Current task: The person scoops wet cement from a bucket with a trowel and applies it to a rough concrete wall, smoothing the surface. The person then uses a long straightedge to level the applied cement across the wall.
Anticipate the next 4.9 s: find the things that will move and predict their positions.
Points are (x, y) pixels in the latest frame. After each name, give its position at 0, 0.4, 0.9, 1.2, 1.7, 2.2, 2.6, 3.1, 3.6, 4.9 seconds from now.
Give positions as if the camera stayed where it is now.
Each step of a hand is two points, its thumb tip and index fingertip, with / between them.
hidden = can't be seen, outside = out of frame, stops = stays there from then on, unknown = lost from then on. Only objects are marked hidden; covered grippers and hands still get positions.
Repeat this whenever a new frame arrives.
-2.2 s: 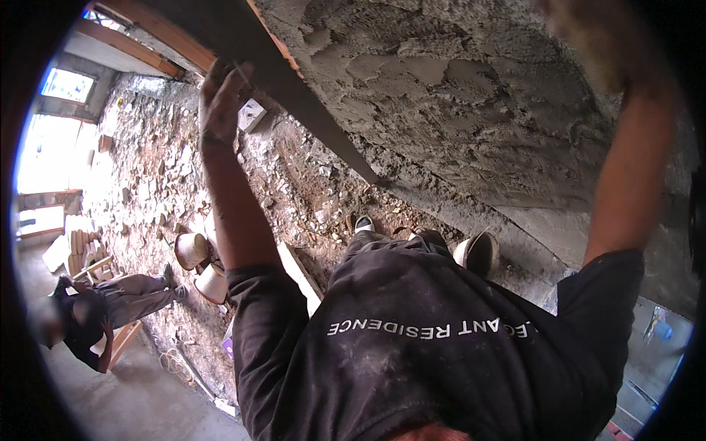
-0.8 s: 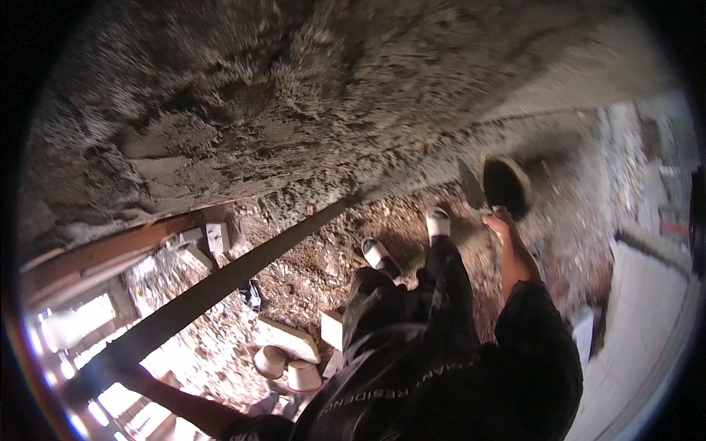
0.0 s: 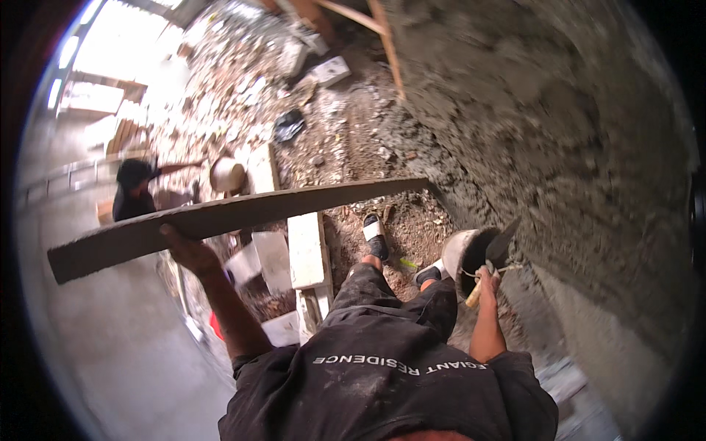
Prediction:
long cement-coated straightedge: (237, 214) (170, 284) (167, 278) (175, 212) (268, 97) (418, 121) (460, 74) hidden (488, 150) (582, 2)
pointed trowel with wooden handle: (498, 249) (376, 133) (303, 150) (406, 210) (456, 322) (371, 331) (358, 328) hidden hidden hidden
off-white cement bucket: (472, 259) (393, 155) (318, 164) (299, 168) stops
left hand: (169, 230)/(164, 219) (165, 283)/(167, 278) (160, 279)/(165, 271) (157, 209)/(165, 206) (242, 55)/(245, 44) (463, 25)/(444, 10) (432, 52)/(464, 32) unknown
right hand: (482, 269)/(486, 267) (380, 158)/(384, 159) (323, 167)/(331, 160) (404, 227)/(417, 222) (433, 325)/(434, 327) (368, 330)/(359, 333) (358, 339)/(358, 338) (457, 277)/(446, 274) (564, 302)/(564, 276) unknown

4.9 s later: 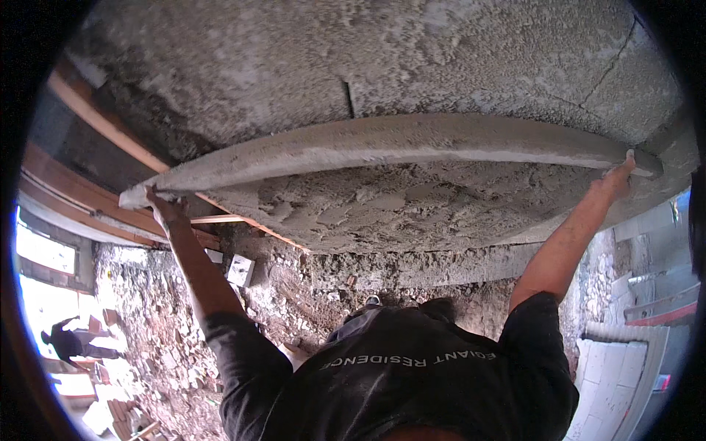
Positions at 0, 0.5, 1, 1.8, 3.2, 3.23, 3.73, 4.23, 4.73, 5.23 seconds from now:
long cement-coated straightedge: (392, 140) (489, 171) (500, 185) (471, 194) (383, 214) (377, 211) (396, 224) (389, 230) (427, 216) (454, 223)
left hand: (147, 187)/(159, 183) (178, 189)/(187, 188) (207, 196)/(215, 197) (205, 200)/(214, 199) (235, 221)/(241, 221) (226, 221)/(233, 220) (295, 225)/(290, 226) (290, 233)/(287, 237) (281, 227)/(274, 222) (272, 225)/(268, 222)
right hand: (633, 151)/(625, 157) (620, 178)/(614, 182) (623, 187)/(618, 195) (592, 195)/(586, 200) (578, 200)/(578, 202) (573, 198)/(575, 200) (584, 214)/(583, 214) (571, 215)/(569, 219) (570, 209)/(576, 210) (550, 222)/(555, 223)

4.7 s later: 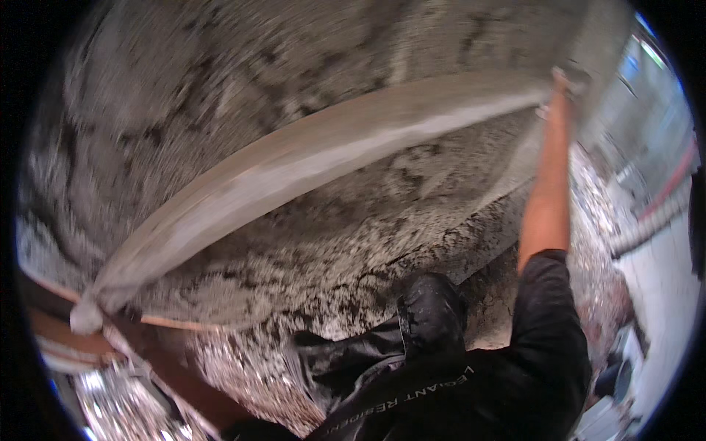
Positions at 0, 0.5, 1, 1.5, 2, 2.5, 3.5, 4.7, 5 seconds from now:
long cement-coated straightedge: (309, 154) (390, 164) (372, 149) (380, 160) (389, 213) (368, 234) (284, 271) (309, 286) (319, 283)
left hand: (107, 302)/(108, 298) (101, 303)/(109, 302) (75, 297)/(82, 300) (115, 296)/(124, 297) (155, 317)/(156, 312) (150, 331)/(147, 330) (170, 325)/(173, 323) (223, 325)/(214, 333) (197, 337)/(198, 336)
right hand: (557, 70)/(559, 81) (543, 108)/(543, 119) (505, 105)/(522, 125) (516, 110)/(526, 126) (519, 150)/(525, 155) (501, 166)/(501, 169) (498, 162)/(497, 168) (497, 184)/(496, 189) (480, 191)/(479, 198)

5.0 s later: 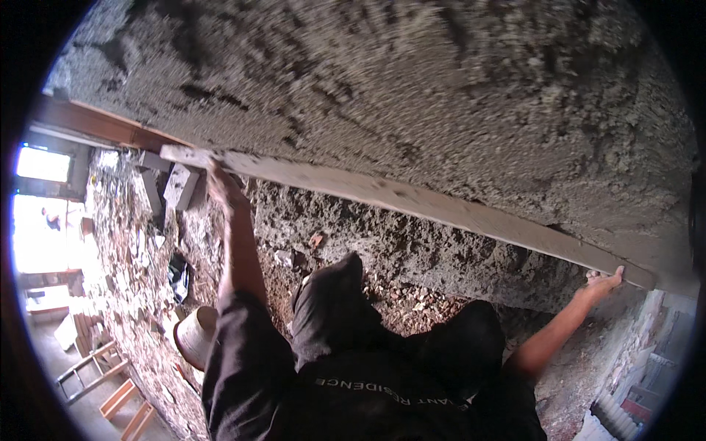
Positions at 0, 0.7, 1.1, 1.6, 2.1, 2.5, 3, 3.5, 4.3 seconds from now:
long cement-coated straightedge: (408, 201) (489, 230) (492, 224) (488, 226) (476, 243) (479, 229) (479, 231) (425, 218) (409, 208)
left hand: (213, 162)/(220, 160) (249, 167)/(248, 167) (219, 161)/(220, 162) (234, 164)/(237, 165) (242, 172)/(247, 174) (243, 167)/(249, 168) (242, 168)/(250, 171) (273, 177)/(275, 177) (260, 178)/(267, 175)
right hand: (622, 264)/(613, 265) (601, 268)/(602, 273) (591, 258)/(599, 267) (582, 256)/(587, 261) (570, 274)/(571, 274) (572, 257)/(570, 255) (572, 261)/(570, 259) (580, 262)/(574, 263) (590, 260)/(581, 259)

